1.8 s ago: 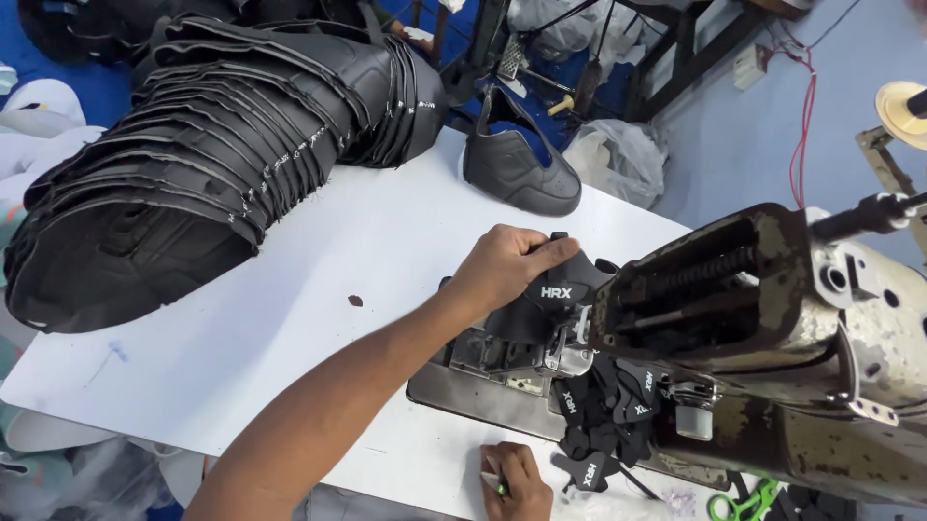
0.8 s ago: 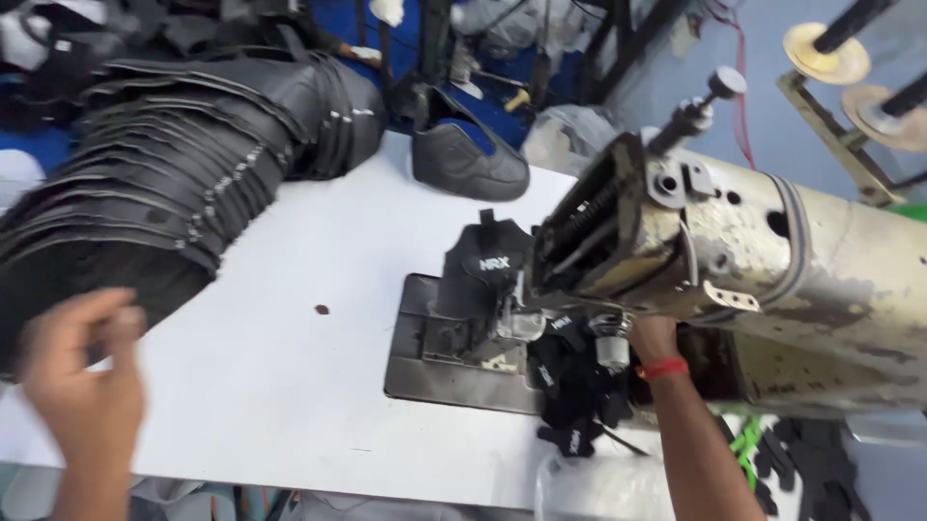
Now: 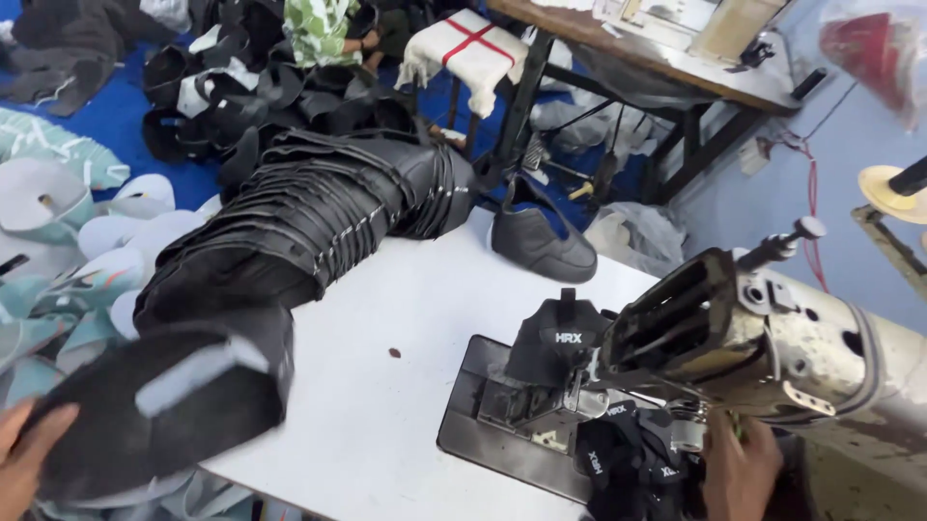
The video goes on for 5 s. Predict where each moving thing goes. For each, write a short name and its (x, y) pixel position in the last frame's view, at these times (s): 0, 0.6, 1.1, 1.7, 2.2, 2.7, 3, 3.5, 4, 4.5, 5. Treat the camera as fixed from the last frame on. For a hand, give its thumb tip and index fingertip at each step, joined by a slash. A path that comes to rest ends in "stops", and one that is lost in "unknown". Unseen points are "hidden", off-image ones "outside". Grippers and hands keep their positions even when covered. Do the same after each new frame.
black shoe upper: (162, 405) (429, 409) outside (575, 518) (590, 517) (581, 518) (573, 514) (565, 505) (566, 498) (564, 499) (558, 453)
black HRX logo patch: hidden (666, 512) outside outside outside (563, 519) (563, 511) (560, 506) (561, 498) (556, 502) (544, 460)
green thread snips: (736, 427) outside outside outside outside outside (635, 489) (631, 481) (629, 474) (633, 485) (618, 452)
left hand: (81, 411)/(85, 414) (470, 497)/(462, 443) (557, 499)/(545, 490) (571, 514)/(543, 467) (566, 506)/(558, 488) (572, 496)/(558, 475) (571, 489)/(555, 472) (565, 488)/(548, 465) (566, 480)/(554, 458) (562, 484)/(544, 463) (550, 439)/(536, 427)
right hand: (716, 414)/(716, 415) outside outside outside outside outside (584, 507)/(601, 450) (579, 508)/(599, 467) (577, 498)/(597, 461) (578, 514)/(608, 482) (575, 470)/(600, 430)

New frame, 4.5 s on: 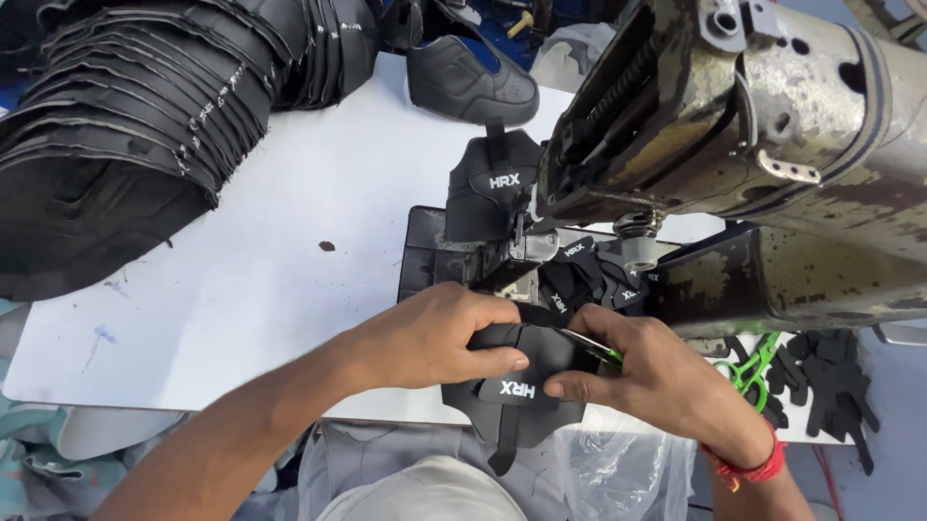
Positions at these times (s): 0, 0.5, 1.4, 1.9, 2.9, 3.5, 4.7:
black shoe upper: (516, 384) (505, 345) (505, 294) (502, 285) (511, 268) (512, 263) (490, 247)
black HRX logo patch: (519, 384) (503, 345) (497, 286) (496, 278) (502, 263) (499, 250) (484, 236)
green thread snips: (597, 347) (579, 318) (581, 267) (576, 250) hidden (587, 264) (610, 285)
left hand: (520, 365)/(501, 348) (503, 323)/(490, 314) (496, 257)/(494, 257) (486, 263)/(493, 254) (450, 224)/(440, 189) (492, 263)/(470, 207) (487, 253)/(456, 209)
right hand: (542, 390)/(572, 350) (535, 347)/(558, 300) (552, 292)/(537, 276) (526, 278)/(523, 239) (545, 278)/(552, 262) (546, 267)/(551, 249) (562, 264)/(570, 249)

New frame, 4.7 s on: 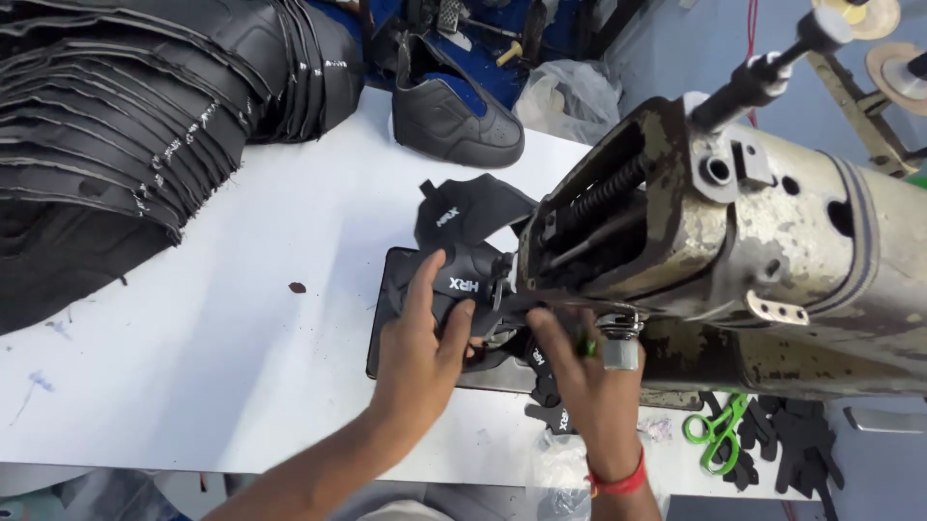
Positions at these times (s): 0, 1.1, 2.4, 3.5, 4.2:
black shoe upper with HRX patch: (466, 213) (466, 213) (466, 213) (380, 268) (324, 268)
black shoe upper: (471, 297) (478, 301) (476, 295) (446, 343) (431, 361)
black HRX logo patch: (465, 285) (474, 291) (478, 288) (464, 338) hidden
left hand: (467, 306)/(439, 256) (475, 314)/(458, 260) (485, 316)/(457, 262) (386, 300)/(347, 286) (375, 319)/(354, 314)
right hand: (542, 318)/(550, 303) (541, 344)/(549, 318) (545, 334)/(552, 311) (460, 387)/(510, 357) (422, 316)/(463, 320)

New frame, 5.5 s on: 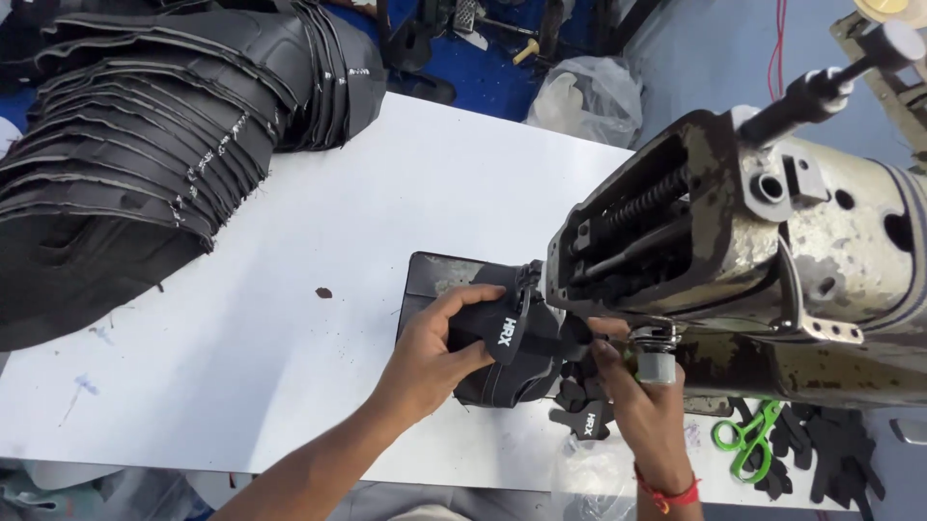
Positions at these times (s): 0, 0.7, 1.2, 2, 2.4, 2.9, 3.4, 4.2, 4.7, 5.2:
green thread snips: (623, 347) (581, 348) (587, 350) (593, 342) (591, 341) (595, 339) (608, 346) (616, 379) (592, 338) (585, 338)
left hand: (506, 347)/(503, 296) (506, 333)/(498, 309) (505, 334)/(504, 306) (498, 344)/(498, 297) (501, 338)/(496, 297) (509, 334)/(496, 297) (511, 336)/(497, 299) (509, 336)/(497, 298) (506, 335)/(494, 295) (497, 326)/(506, 319)
right hand: (603, 356)/(596, 325) (529, 360)/(536, 352) (537, 340)/(558, 349) (545, 339)/(544, 328) (548, 339)/(545, 334) (563, 333)/(552, 326) (561, 336)/(564, 318) (627, 319)/(590, 313) (538, 332)/(551, 310) (531, 332)/(546, 310)

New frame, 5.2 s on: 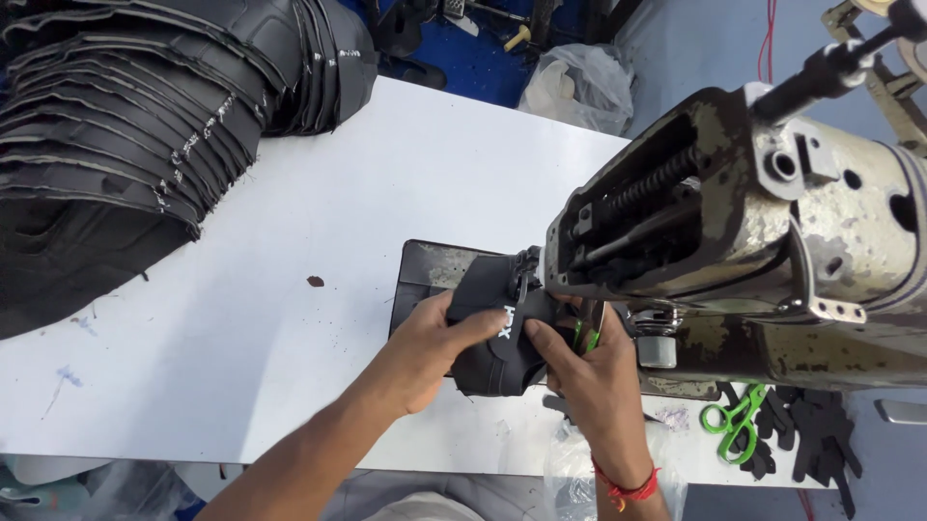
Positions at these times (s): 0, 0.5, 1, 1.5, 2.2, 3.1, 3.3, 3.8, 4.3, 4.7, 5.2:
black shoe upper: (500, 324) (494, 317) (496, 308) (497, 293) (495, 283) (494, 261) (494, 263) (492, 261) (493, 259) (481, 302) (496, 302)
black HRX logo patch: (507, 321) (504, 316) (507, 306) (505, 297) (505, 278) (504, 252) (505, 251) (504, 249) (506, 247) (487, 292) (498, 292)
green thread snips: (587, 330) (582, 334) (589, 323) (595, 314) (538, 397) (549, 360) (548, 361) (559, 356) (559, 353) (593, 385) hidden
left hand: (499, 318)/(507, 311) (504, 312)/(505, 292) (506, 303)/(504, 283) (506, 306)/(509, 269) (505, 301)/(498, 262) (504, 274)/(495, 224) (503, 276)/(494, 223) (504, 274)/(495, 225) (507, 268)/(500, 228) (498, 391)/(467, 401) (503, 295)/(489, 250)
right hand: (533, 324)/(547, 301) (529, 321)/(547, 295) (539, 300)/(544, 311) (545, 292)/(553, 306) (514, 369)/(523, 330) (525, 335)/(535, 297) (525, 337)/(536, 296) (530, 330)/(539, 292) (532, 325)/(542, 290) (558, 353)/(571, 310) (562, 361)/(539, 304)

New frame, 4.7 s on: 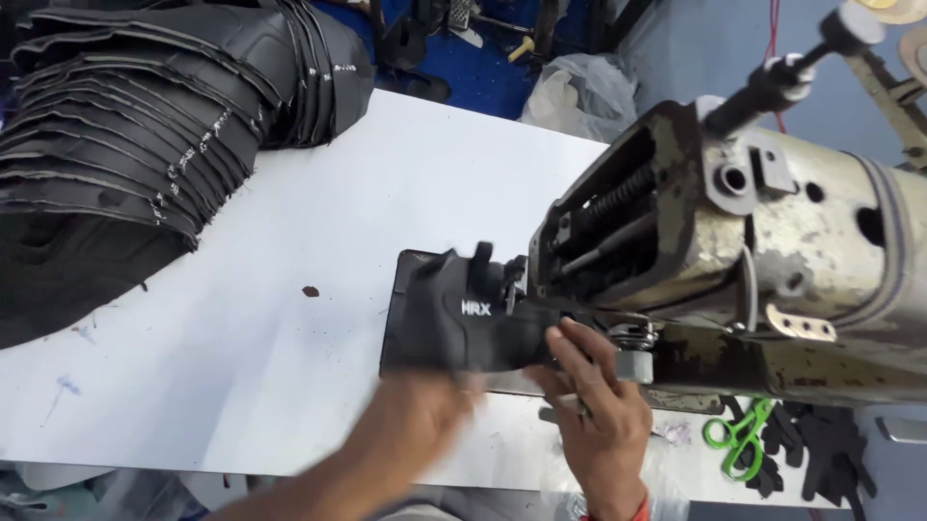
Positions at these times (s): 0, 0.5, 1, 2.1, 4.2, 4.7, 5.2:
black shoe upper: (471, 318) (483, 316) (485, 316) (496, 292) (496, 253) stops
black HRX logo patch: (477, 308) (486, 306) (488, 308) hidden (510, 245) stops
green thread snips: (575, 405) hidden hidden hidden (695, 291) hidden hidden
black shoe upper: (80, 272) (80, 272) (80, 272) (80, 272) (52, 294) (257, 418) (390, 403)
left hand: (480, 410)/(451, 420) (484, 314)/(473, 267) (485, 319)/(495, 280) (494, 282)/(507, 232) (14, 336)/outside (172, 379)/(139, 352) (420, 469)/(409, 435)
right hand: (541, 372)/(552, 329) (548, 379)/(521, 322) (551, 360)/(525, 310) (567, 342)/(550, 304) (669, 296)/(659, 297) unknown

